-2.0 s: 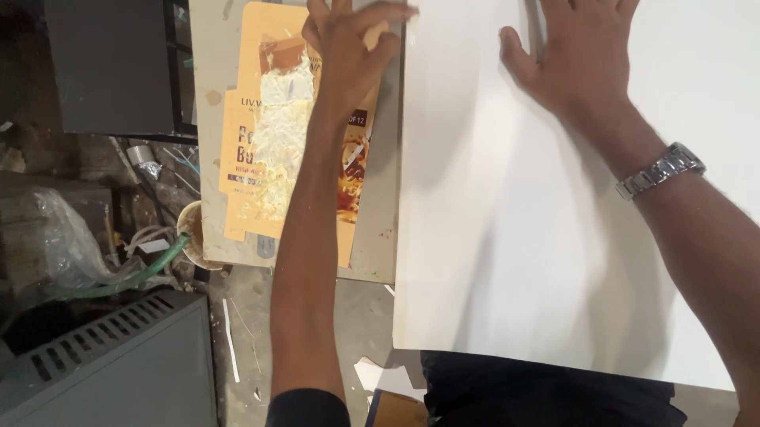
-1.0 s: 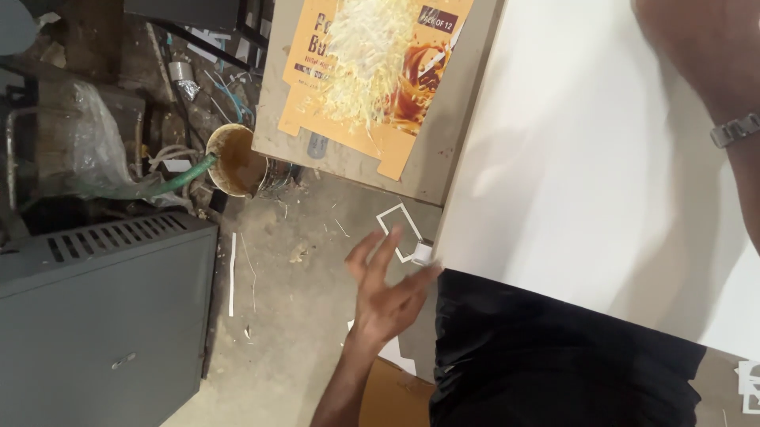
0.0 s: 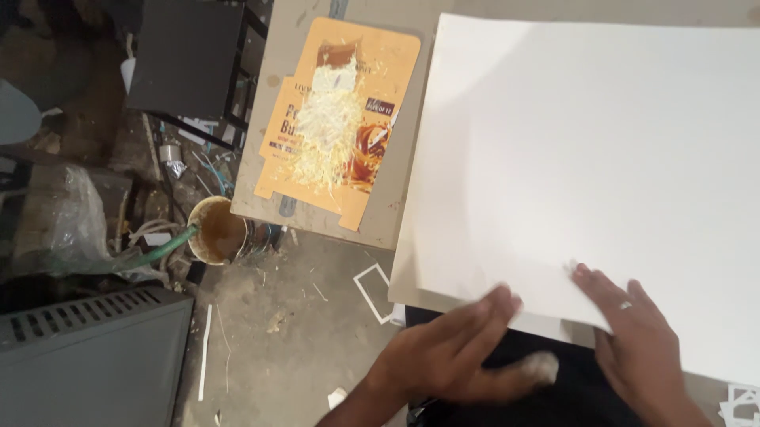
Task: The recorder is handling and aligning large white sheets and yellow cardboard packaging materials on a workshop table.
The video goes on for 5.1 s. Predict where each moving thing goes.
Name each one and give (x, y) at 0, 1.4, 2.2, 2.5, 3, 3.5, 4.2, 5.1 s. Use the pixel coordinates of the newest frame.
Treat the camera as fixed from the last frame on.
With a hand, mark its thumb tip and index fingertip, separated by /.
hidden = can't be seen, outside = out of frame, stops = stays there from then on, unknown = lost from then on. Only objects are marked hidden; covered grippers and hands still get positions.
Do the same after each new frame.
large white paper sheet: (606, 178) outside outside outside hidden hidden hidden hidden
left hand: (515, 345)/(552, 338) (449, 265)/(414, 240) (444, 266)/(399, 243) (445, 265)/(398, 242) (448, 256)/(412, 228) (341, 167)/(316, 140) (342, 125)/(325, 96) (333, 196)/(327, 176)
right hand: (595, 322)/(569, 274) outside outside outside (485, 87)/(482, 71) (486, 94)/(484, 74) (493, 92)/(493, 79) (501, 93)/(497, 80)

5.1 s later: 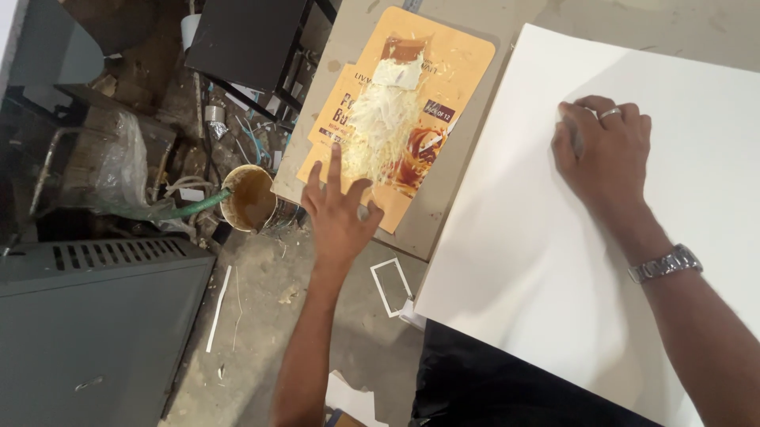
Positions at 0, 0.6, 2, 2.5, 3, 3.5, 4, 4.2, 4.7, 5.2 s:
left hand: (370, 205)/(368, 184) (374, 233)/(381, 204) (496, 61)/(513, 39) (494, 56)/(514, 34) (481, 58)/(512, 35) (473, 85)/(501, 77) (455, 164)/(478, 158) (447, 201)/(464, 196) (410, 279)/(433, 292) (424, 271)/(439, 271)
right hand: (567, 132)/(565, 117) (569, 129)/(569, 120) (550, 135)/(569, 100) (550, 134)/(569, 101) (550, 134)/(570, 101) (552, 132)/(571, 101) (561, 127)/(581, 100) (567, 129)/(582, 106) (585, 137)/(592, 114) (587, 134)/(593, 110)

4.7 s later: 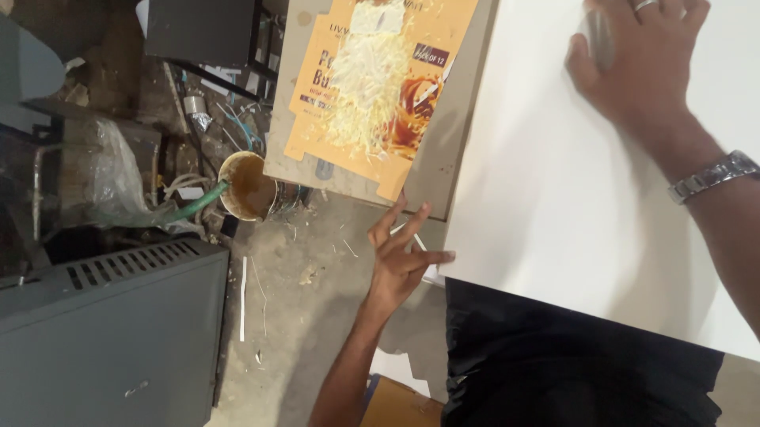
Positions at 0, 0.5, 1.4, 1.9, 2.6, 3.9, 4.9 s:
left hand: (423, 246)/(450, 256) (437, 235)/(453, 233) (410, 262)/(431, 236) outside (453, 37)/(490, 21) (429, 265)/(445, 261) (427, 241)/(439, 229)
right hand: (598, 56)/(604, 27) (601, 52)/(606, 21) (594, 42)/(608, 19) (557, 55)/(579, 13) (559, 52)/(580, 10) (565, 52)/(580, 6) (555, 50)/(573, 3)

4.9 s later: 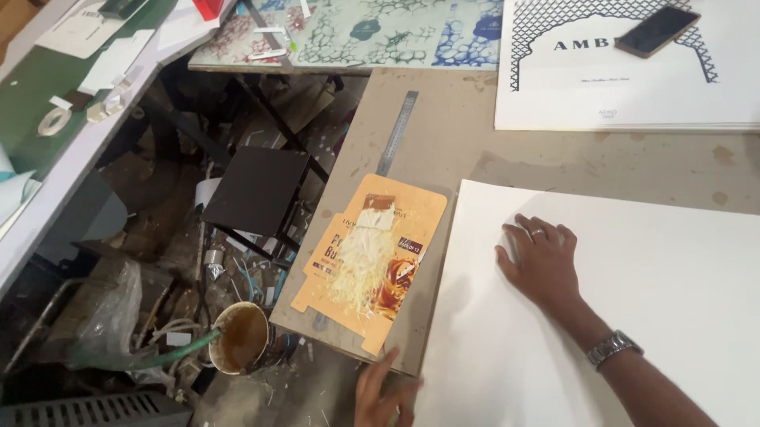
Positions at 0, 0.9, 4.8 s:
left hand: (403, 396)/(415, 383) (433, 210)/(461, 184) unknown

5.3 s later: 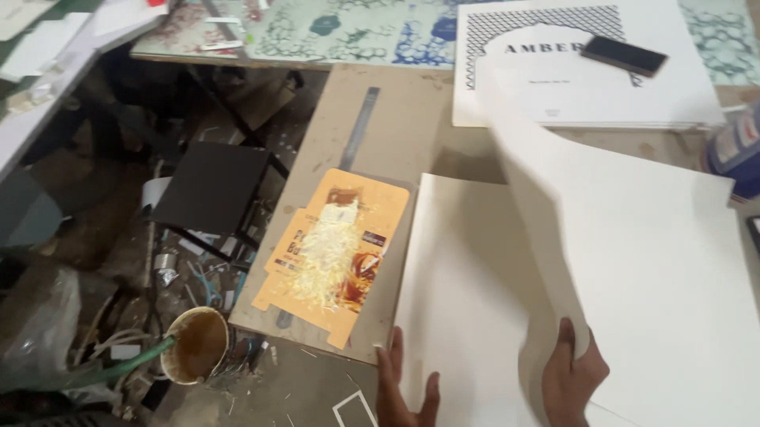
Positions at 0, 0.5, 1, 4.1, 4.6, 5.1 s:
large white paper sheet: (635, 261) (533, 202) (575, 123) (563, 114) (534, 78) hidden
left hand: (432, 376)/(373, 348) (450, 383)/(424, 355) (446, 387)/(420, 363) unknown
right hand: (566, 323)/(563, 314) (475, 238)/(457, 211) (546, 194)/(528, 175) (498, 156)/(520, 131) (494, 163)/(510, 138) (476, 234)/(489, 201)

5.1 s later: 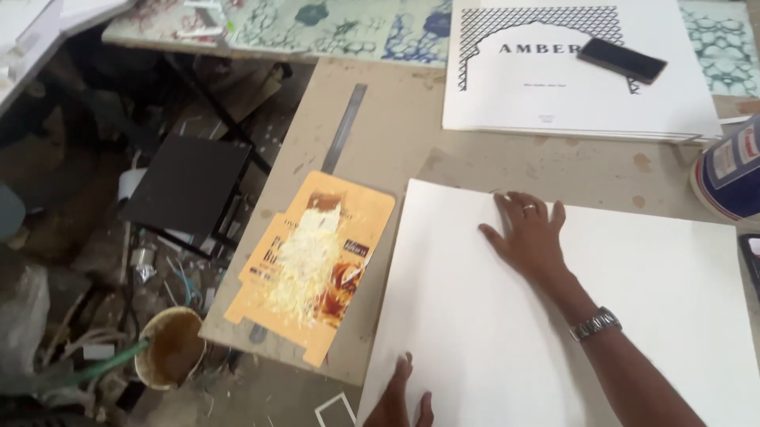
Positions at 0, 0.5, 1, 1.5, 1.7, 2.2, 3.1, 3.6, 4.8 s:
left hand: (429, 422)/(395, 386) (340, 300)/(322, 270) (335, 255)/(324, 229) (347, 243)/(343, 216) (343, 245)/(341, 222) (311, 256)/(327, 233) (418, 207)/(415, 179) (418, 203)/(421, 182) (404, 213)/(417, 201)
right hand: (483, 232)/(498, 197) (506, 229)/(522, 197) (503, 231)/(521, 206) (503, 232)/(518, 204) (502, 232)/(519, 204) (498, 230)/(514, 202) stops

